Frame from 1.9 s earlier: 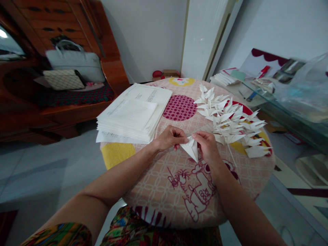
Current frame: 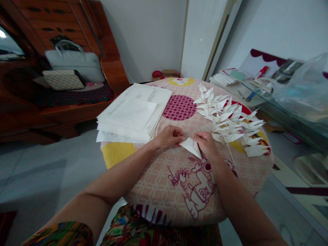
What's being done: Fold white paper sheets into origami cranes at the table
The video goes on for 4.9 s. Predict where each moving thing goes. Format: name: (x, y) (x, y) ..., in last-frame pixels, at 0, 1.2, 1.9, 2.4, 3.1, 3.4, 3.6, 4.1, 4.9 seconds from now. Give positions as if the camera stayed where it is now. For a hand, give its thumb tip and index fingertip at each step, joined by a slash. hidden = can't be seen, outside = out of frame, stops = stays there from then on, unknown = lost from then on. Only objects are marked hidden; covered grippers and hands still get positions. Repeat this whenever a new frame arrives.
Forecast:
partly folded white origami paper: (191, 146) (188, 143) (186, 139) (188, 141) (189, 143) (190, 144) (190, 145) (188, 137) (187, 131)
left hand: (186, 140)/(184, 141) (179, 137)/(184, 133) (176, 136)/(181, 134) (184, 146)/(185, 136) (184, 147)/(188, 134) (185, 147)/(191, 138) (185, 147)/(193, 140) (185, 143)/(190, 133) (188, 134)/(189, 127)
right hand: (190, 135)/(194, 142) (188, 139)/(187, 133) (192, 136)/(188, 133) (191, 136)/(189, 138) (193, 138)/(190, 139) (193, 136)/(190, 138) (192, 135)/(190, 138) (193, 135)/(189, 130) (187, 139)/(185, 126)

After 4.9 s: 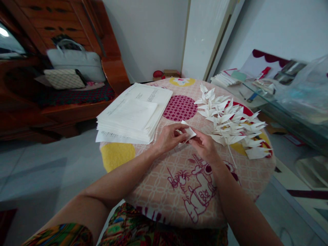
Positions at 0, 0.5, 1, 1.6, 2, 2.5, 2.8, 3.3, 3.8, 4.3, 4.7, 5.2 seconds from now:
partly folded white origami paper: (188, 132) (186, 130) (187, 136) (187, 131) (186, 142) (184, 143) (183, 142) (182, 142) (177, 138) stops
left hand: (189, 135)/(190, 128) (191, 137)/(186, 129) (189, 137)/(189, 135) (187, 137)/(187, 138) (183, 136)/(183, 137) (184, 136)/(183, 138) (180, 132)/(178, 140) (174, 142)/(179, 140) (180, 125)/(175, 138) (172, 133)/(176, 133) (171, 133)/(175, 134) (174, 131)/(178, 129)
right hand: (188, 140)/(185, 127) (185, 143)/(184, 126) (185, 143)/(185, 126) (189, 137)/(185, 128) (193, 141)/(190, 135) (190, 143)/(185, 144) (185, 144)/(182, 145) (184, 144)/(182, 143) (178, 144)/(176, 139) (179, 147)/(177, 147) (182, 147)/(178, 144) (182, 145)/(179, 145)

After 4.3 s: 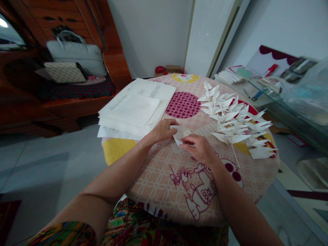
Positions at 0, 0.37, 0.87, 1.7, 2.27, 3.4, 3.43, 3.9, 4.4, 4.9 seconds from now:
left hand: (174, 130)/(179, 130) (174, 130)/(178, 131) (177, 128)/(181, 126) (186, 126)/(185, 128) (187, 130)/(185, 127) (182, 131)/(187, 132) (182, 131)/(186, 133) (183, 131)/(186, 129) unknown
right hand: (182, 144)/(179, 144) (185, 144)/(180, 141) (185, 142)/(181, 142) (183, 145)/(186, 150) (181, 144)/(186, 151) (181, 147)/(184, 151) (181, 147)/(184, 151) (181, 145)/(181, 150) (184, 143)/(182, 145) (185, 141)/(182, 140)

